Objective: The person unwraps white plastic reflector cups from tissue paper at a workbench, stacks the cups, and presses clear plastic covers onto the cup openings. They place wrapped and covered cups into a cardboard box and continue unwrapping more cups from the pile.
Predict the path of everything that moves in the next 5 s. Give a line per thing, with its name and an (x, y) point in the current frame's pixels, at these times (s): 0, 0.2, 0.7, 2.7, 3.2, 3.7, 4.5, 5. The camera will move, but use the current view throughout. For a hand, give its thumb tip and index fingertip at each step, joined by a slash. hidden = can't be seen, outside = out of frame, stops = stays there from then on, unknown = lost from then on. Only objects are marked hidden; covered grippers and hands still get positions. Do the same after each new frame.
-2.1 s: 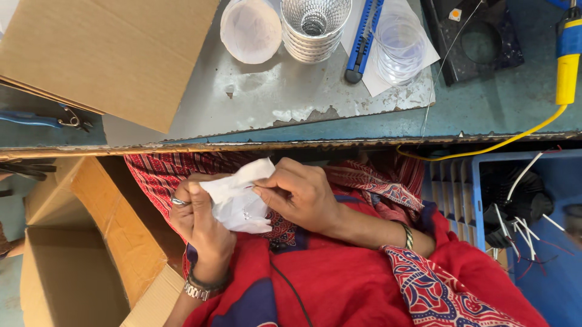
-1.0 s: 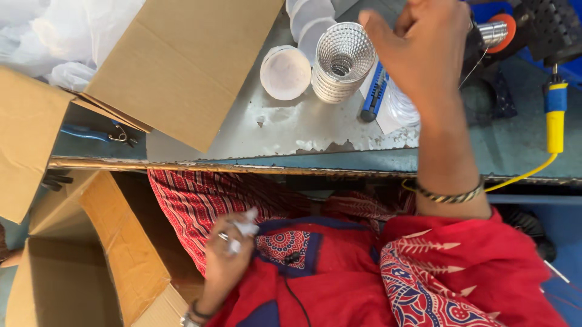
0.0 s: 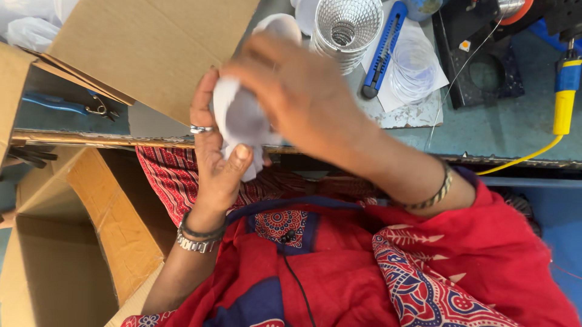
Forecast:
white reflector cup with silver interior: (242, 109) (250, 147) (244, 185) (353, 13) (353, 23) stops
white reflector cup with silver interior: (277, 32) (277, 32) (277, 32) (277, 32) (280, 42) (272, 84) (240, 193) (253, 182)
white tissue paper wrapper: (249, 160) (242, 175) (227, 209) hidden hidden hidden hidden hidden
white tissue paper wrapper: (244, 113) (250, 149) (248, 187) hidden hidden hidden hidden hidden
white tissue paper wrapper: (277, 32) (277, 32) (277, 32) (277, 32) (282, 40) (272, 84) (245, 192) (265, 179)
left hand: (246, 144)/(215, 80) (270, 182)/(230, 109) (265, 219)/(234, 161) outside outside (245, 154)/(180, 27) (245, 219)/(238, 167) (217, 176)/(242, 149)
right hand: (251, 95)/(239, 74) (245, 142)/(241, 111) (264, 180)/(246, 154) (354, 8)/outside (280, 103)/(268, 80) (291, 112)/(274, 89) (245, 216)/(231, 202) (288, 212)/(291, 183)

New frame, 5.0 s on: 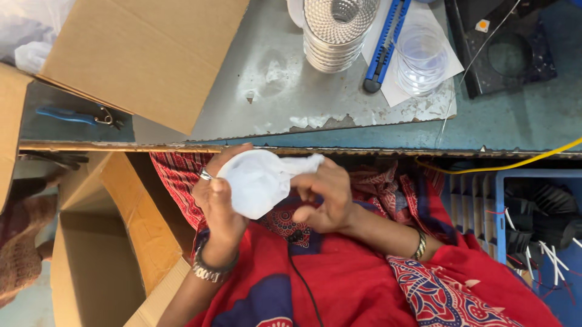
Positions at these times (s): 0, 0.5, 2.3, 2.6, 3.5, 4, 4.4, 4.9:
white reflector cup with silver interior: (252, 183) (261, 178) outside outside outside (321, 17) (279, 26) outside
stack of silver-lined reflector cups: (334, 44) (334, 44) (334, 44) (334, 44) (334, 44) (323, 45) (286, 50) (286, 45)
left hand: (211, 180)/(240, 149) (237, 162)/(237, 166) unknown
right hand: (289, 213)/(292, 182) (293, 175)/(296, 159) outside (292, 80)/(274, 61) (402, 75)/(401, 63) (322, 101)/(360, 20) (381, 52)/(400, 4) (397, 52)/(421, 0)

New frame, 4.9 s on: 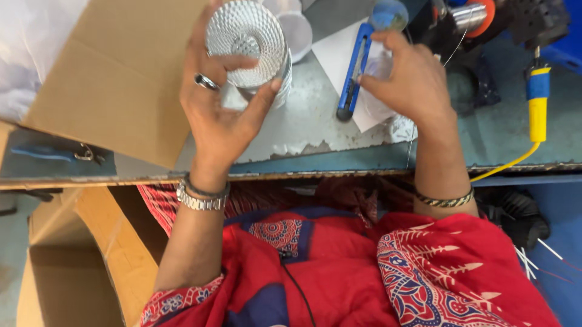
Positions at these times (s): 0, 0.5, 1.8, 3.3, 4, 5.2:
white reflector cup with silver interior: (245, 44) (243, 73) (302, 212) (309, 203) (318, 200) (332, 198)
clear round plastic cover: (387, 68) (417, 72) (316, 210) (319, 203) (322, 208) (334, 204)
left hand: (274, 82)/(245, 81) (273, 125)/(211, 62) (303, 218)/(310, 187) (314, 228)/(307, 187) (321, 218)/(315, 203) (335, 209)/(324, 198)
right hand: (363, 81)/(379, 37) (401, 105)/(428, 61) (317, 243)/(309, 197) (315, 228)/(310, 205) (333, 209)/(324, 196) (345, 209)/(327, 187)

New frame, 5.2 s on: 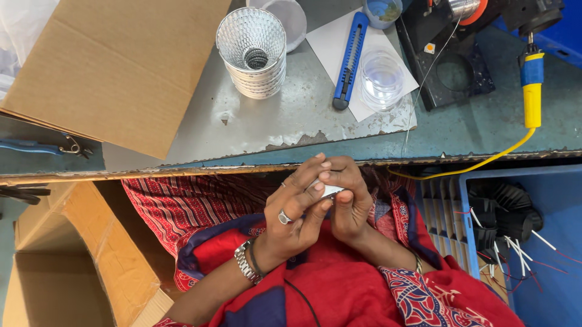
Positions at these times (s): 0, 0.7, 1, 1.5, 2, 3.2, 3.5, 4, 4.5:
white reflector cup with silver interior: (251, 40) (251, 40) (251, 40) (251, 40) (253, 41) (291, 195) (301, 194) stops
white reflector cup with silver interior: (329, 189) (219, 123) (218, 106) (217, 105) (269, 124) stops
clear round plastic cover: (332, 194) (219, 123) (220, 106) (219, 105) (271, 127) stops
clear round plastic cover: hidden hidden (383, 71) (379, 68) (385, 66) (324, 189) (320, 191) stops
left hand: (333, 199)/(322, 187) (213, 109)/(207, 98) (226, 98)/(206, 78) (209, 87)/(192, 75) (260, 84)/(224, 38) (292, 223)/(280, 158) (308, 224)/(300, 166) (309, 213)/(311, 175) (308, 213)/(308, 173)
right hand: (343, 198)/(325, 177) (353, 95)/(367, 75) (370, 89)/(386, 48) (368, 92)/(379, 39) (371, 86)/(384, 32) (334, 218)/(324, 166) (326, 215)/(317, 172) (323, 216)/(316, 165) (320, 219)/(313, 170)

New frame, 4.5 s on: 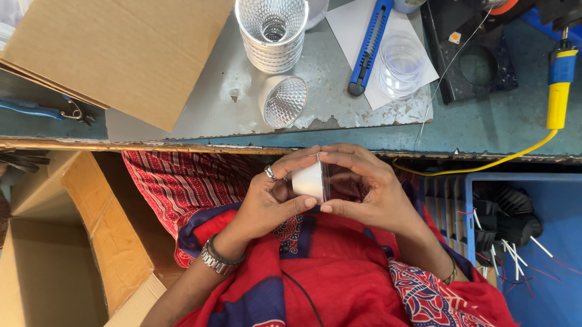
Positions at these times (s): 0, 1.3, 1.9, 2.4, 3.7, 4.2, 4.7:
white reflector cup with silver interior: (309, 180) (335, 205) (329, 212) (325, 196) (376, 140) outside hidden
white reflector cup with silver interior: (283, 101) (283, 101) (283, 101) (283, 101) (293, 95) outside hidden
clear round plastic cover: (286, 103) (286, 103) (286, 103) (286, 103) (290, 95) outside hidden
clear round plastic cover: (324, 179) (338, 212) (333, 219) (327, 204) (375, 145) outside hidden
left hand: (312, 202)/(315, 161) (337, 220)/(324, 180) (338, 225)/(326, 182) (332, 211)/(317, 181) (311, 131)/(303, 93) outside unknown
right hand: (324, 208)/(320, 157) (343, 207)/(333, 190) (342, 211)/(332, 201) (338, 206)/(332, 180) (387, 146)/(397, 112) outside outside

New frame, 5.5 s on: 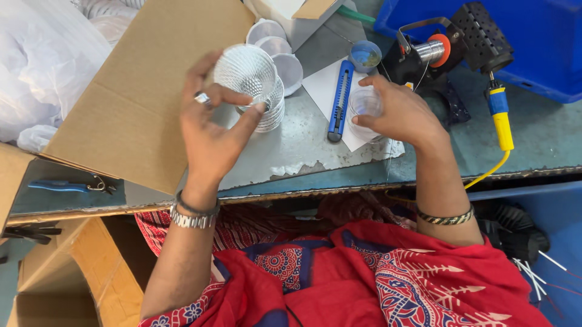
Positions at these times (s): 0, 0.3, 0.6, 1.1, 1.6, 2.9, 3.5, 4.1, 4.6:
white reflector cup with silver interior: (245, 75) (277, 157) (304, 175) (308, 173) (308, 179) (317, 180) (317, 185) (312, 181) (204, 106)
clear round plastic cover: (367, 104) (370, 106) (372, 100) (325, 169) (323, 176) (326, 180) (321, 193) (315, 189) (205, 124)
left hand: (259, 113)/(246, 108) (271, 190)/(254, 138) (291, 188)/(298, 147) (313, 185)/(306, 147) (315, 189)/(310, 151) (323, 202)/(316, 155) (324, 198)/(306, 169) (320, 196)/(294, 172) (226, 123)/(170, 103)
right hand: (357, 122)/(365, 83) (360, 120)/(373, 78) (365, 123)/(372, 83) (334, 195)/(317, 155) (332, 201)/(312, 160) (330, 204)/(321, 160) (327, 189)/(319, 173) (342, 190)/(322, 160) (363, 187)/(357, 139)

